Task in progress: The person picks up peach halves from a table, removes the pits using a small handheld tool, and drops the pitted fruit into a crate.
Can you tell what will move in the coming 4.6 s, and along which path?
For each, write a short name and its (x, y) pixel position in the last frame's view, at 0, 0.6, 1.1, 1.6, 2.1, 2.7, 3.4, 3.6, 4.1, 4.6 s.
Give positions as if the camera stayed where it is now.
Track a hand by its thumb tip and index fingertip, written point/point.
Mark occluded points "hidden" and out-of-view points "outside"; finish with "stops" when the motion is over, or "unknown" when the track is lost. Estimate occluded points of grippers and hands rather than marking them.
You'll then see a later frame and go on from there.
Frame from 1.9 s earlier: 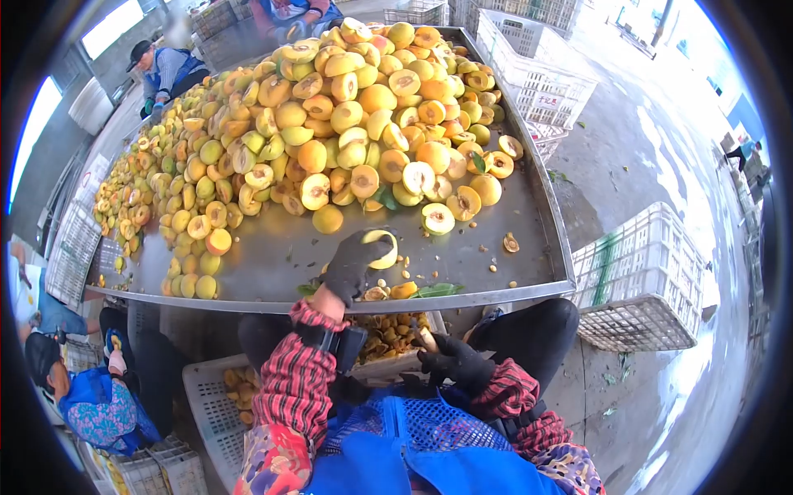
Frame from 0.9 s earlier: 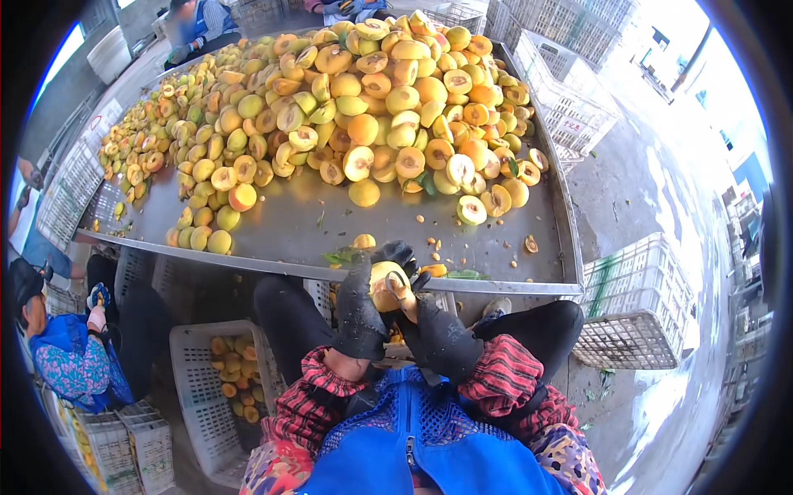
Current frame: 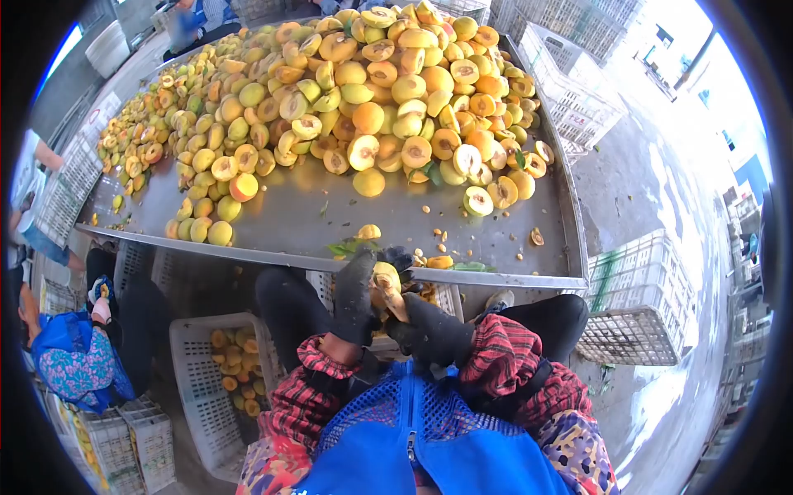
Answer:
wooden-handled pitting tool: (394, 302) (392, 294) (389, 299) (386, 302) (385, 308) (397, 305) (429, 316) (427, 313) (446, 315) (464, 282)
orange peach half with a blemish: (363, 152) (363, 152) (363, 152) (363, 152) (363, 152) (363, 152) (363, 152) (363, 152) (367, 154) (364, 221)
left hand: (370, 265)/(381, 257) (378, 259)/(384, 252) (366, 260)/(383, 256) (376, 268)/(388, 265) (386, 280)/(397, 270) (368, 253)/(395, 246) (227, 294)/(221, 293) (248, 239)/(243, 233) (377, 149)/(366, 140) (359, 202)/(382, 198)
right hand: (389, 332)/(392, 316) (390, 313)/(385, 291) (390, 327)/(391, 313) (391, 329)/(395, 318) (385, 334)/(392, 328) (401, 337)/(385, 331) (425, 335)/(422, 338) (426, 332)/(422, 335) (441, 331)/(437, 330) (459, 308)/(452, 305)

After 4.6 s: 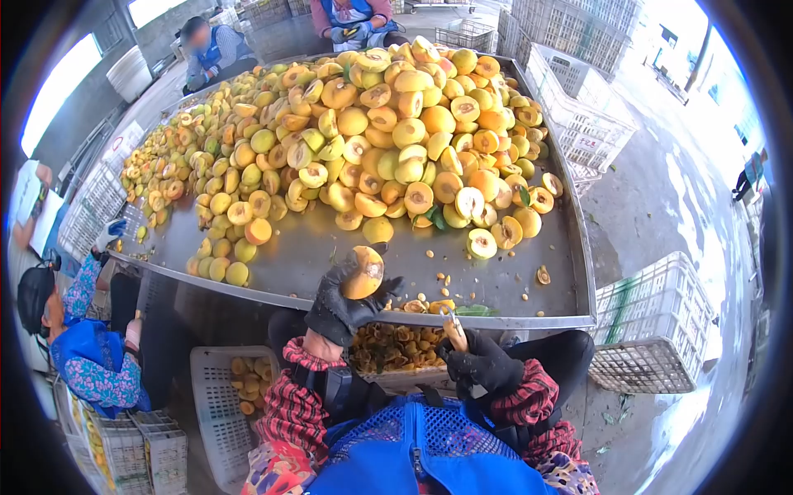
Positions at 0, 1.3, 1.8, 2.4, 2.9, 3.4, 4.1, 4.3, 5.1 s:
wooden-handled pitting tool: (455, 332) (452, 310) (437, 312) (428, 345) (411, 337) (398, 340) (391, 343) (392, 343) (448, 340)
orange peach half with a blemish: (362, 272) (410, 322) (404, 340) (391, 324) (390, 323) (390, 319) (388, 317) (387, 316) (382, 313)
left hand: (352, 258)/(377, 250) (379, 298)/(416, 293) (419, 352)/(418, 316) (366, 296)/(397, 288) (367, 299)/(394, 284) (376, 303)/(388, 290) (380, 304)/(391, 291) (368, 300)/(389, 280) (356, 293)/(385, 284)
right hand: (447, 357)/(443, 353) (434, 327)/(430, 320) (426, 336)/(423, 317) (427, 370)/(427, 350) (412, 359)/(412, 345) (400, 368)/(402, 352) (388, 368)/(388, 364) (387, 363)/(382, 365) (435, 369)/(423, 366)

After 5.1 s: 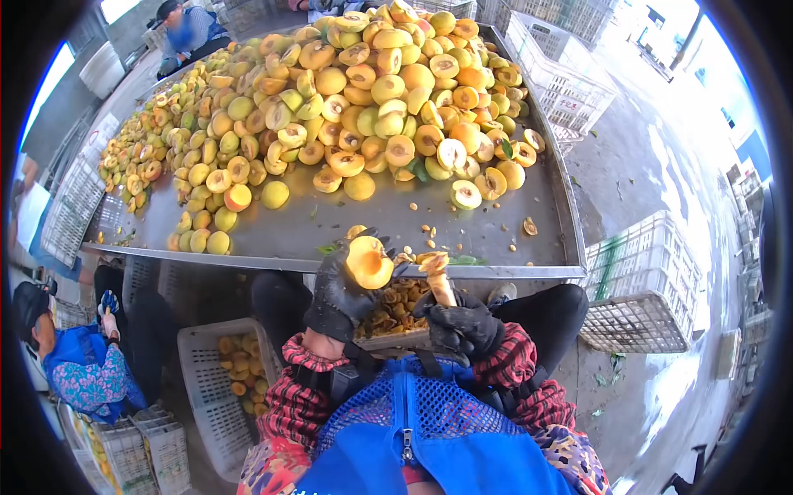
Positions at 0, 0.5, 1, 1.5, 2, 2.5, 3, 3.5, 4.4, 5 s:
wooden-handled pitting tool: (440, 286) (425, 300) (429, 320) (420, 267) (388, 289) (382, 304) (385, 306) (381, 308) (373, 317) (396, 287)
orange peach half with a blemish: (368, 264) (341, 279) (346, 283) (387, 275) (364, 277) (360, 288) (363, 287) (365, 290) (363, 301) (379, 313)
left hand: (341, 243)/(370, 233) (321, 258)/(350, 248) (329, 268)/(356, 256) (394, 283)/(387, 249) (337, 260)/(368, 243) (331, 261)/(363, 243) (330, 264)/(352, 252) (338, 269)/(351, 256) (355, 288)/(356, 278) (390, 320)/(397, 293)
right hand: (428, 317)/(416, 316) (416, 323)/(421, 308) (426, 337)/(431, 332) (394, 304)/(395, 273) (388, 312)/(391, 285) (387, 329)/(388, 313) (397, 329)/(392, 311) (391, 325)/(393, 322) (386, 340)/(388, 328) (384, 316)/(384, 298)

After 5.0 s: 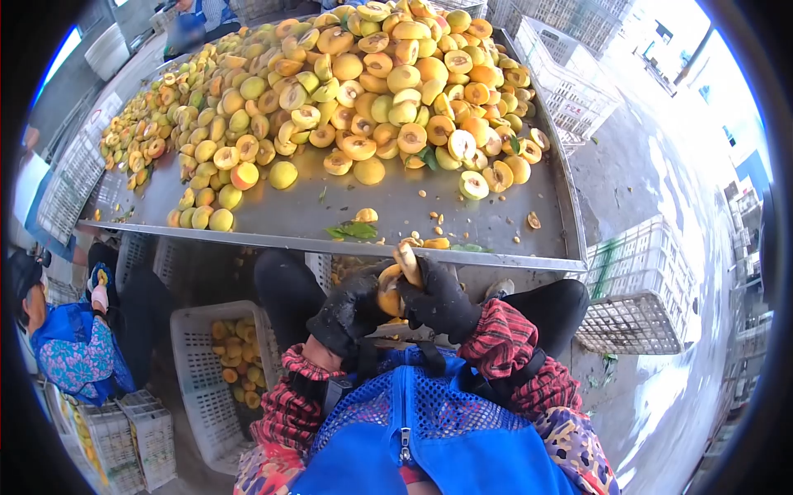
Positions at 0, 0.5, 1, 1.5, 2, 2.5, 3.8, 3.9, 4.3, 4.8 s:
wooden-handled pitting tool: (409, 265) (417, 286) (394, 297) (391, 304) (391, 310) (392, 318) (416, 279) (410, 270) (411, 281) (437, 296)
orange peach half with a blemish: (390, 291) (384, 279) (379, 278) (379, 280) (375, 282) (381, 283) (337, 273) (344, 275) (216, 322) hidden
left hand: (401, 298)/(409, 271) (403, 285)/(401, 259) (358, 249)/(389, 243) (363, 257)/(384, 250) (352, 248)/(383, 242) (355, 255)/(383, 245) (314, 250)/(331, 238) (320, 252)/(336, 239) (197, 307)/(198, 297) (323, 150)/(311, 144)
right hand: (397, 293)/(395, 277) (400, 306)/(406, 285) (400, 319)/(401, 303) (396, 326)/(397, 305) (396, 337)/(402, 322) (395, 348)/(395, 335) (411, 309)/(402, 302) (395, 298)/(390, 284) (408, 304)/(411, 303) (432, 313)/(432, 314)

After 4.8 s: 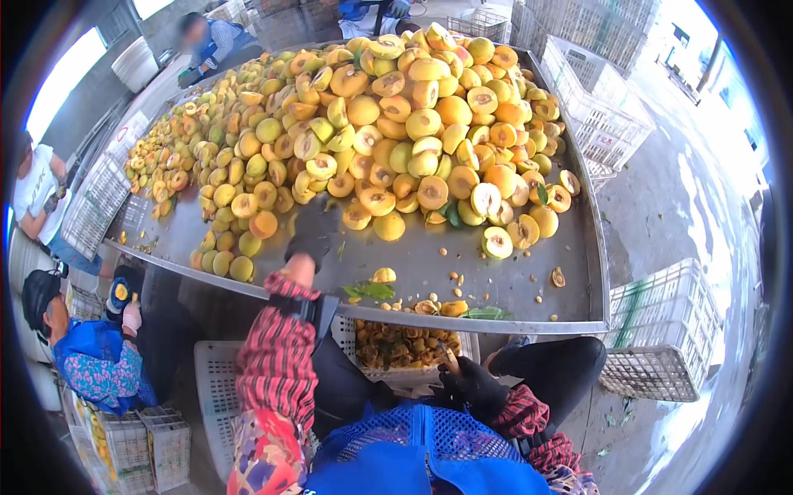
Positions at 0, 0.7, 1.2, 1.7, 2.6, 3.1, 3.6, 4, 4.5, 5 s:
wooden-handled pitting tool: (451, 360) (425, 334) (420, 337) (416, 335) (406, 340) (407, 342) (400, 349) (441, 353) (430, 356) (457, 361)
yellow-orange peach half: (357, 215) (384, 295) (394, 321) (393, 323) (399, 317) (400, 321) (401, 322) (398, 322) hidden hidden
orange peach half: (377, 200) (377, 200) (377, 200) (377, 200) (377, 200) (377, 200) (377, 200) (377, 200) (377, 200) (377, 221)
left hand: (339, 208)/(327, 198) (381, 296)/(394, 269) (365, 293)/(405, 282) (367, 301)/(400, 287) (386, 298)/(402, 292) (398, 311)/(404, 299) (399, 314)/(413, 297) (395, 310)/(408, 296) (238, 339)/(234, 326) (371, 221)/(392, 209)
right hand: (444, 378)/(445, 376) (420, 360)/(420, 346) (417, 364)/(418, 350) (414, 364)/(414, 337) (408, 367)/(409, 350) (404, 370)/(410, 350) (392, 372)/(389, 370) (442, 378)/(428, 376) (429, 377)/(428, 377) (448, 383)/(444, 375)

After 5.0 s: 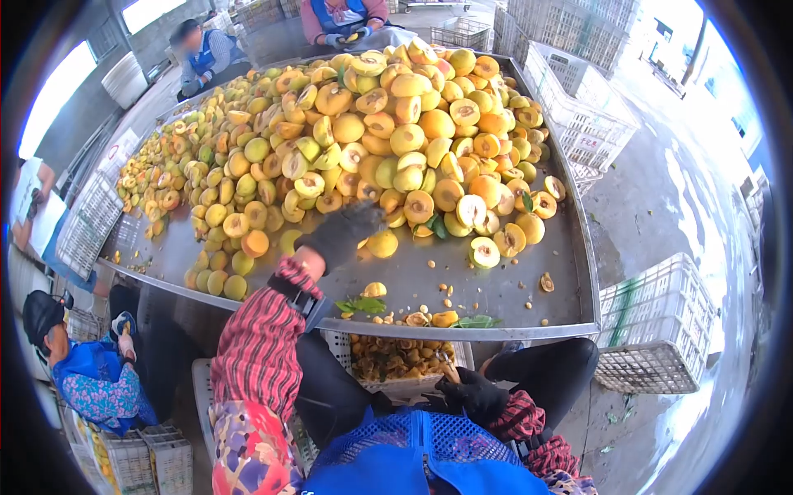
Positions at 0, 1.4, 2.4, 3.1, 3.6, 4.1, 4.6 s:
wooden-handled pitting tool: (450, 370) (427, 357) (421, 360) (404, 358) (399, 357) (396, 360) (394, 369)
orange peach half: (364, 238) (400, 335) (409, 348) (401, 338) (394, 339) stops
left hand: (359, 237)/(380, 225) (373, 306)/(403, 293) (382, 331)/(410, 317) (384, 321)/(396, 313) (389, 326)/(400, 313) (382, 324)/(397, 317) (397, 341)/(396, 322)
right hand: (442, 391)/(438, 384) (426, 388)/(429, 373) (411, 387)/(422, 372) (401, 382)/(416, 372) (400, 381)/(410, 367) (392, 387)/(395, 375) (383, 391)/(387, 383)

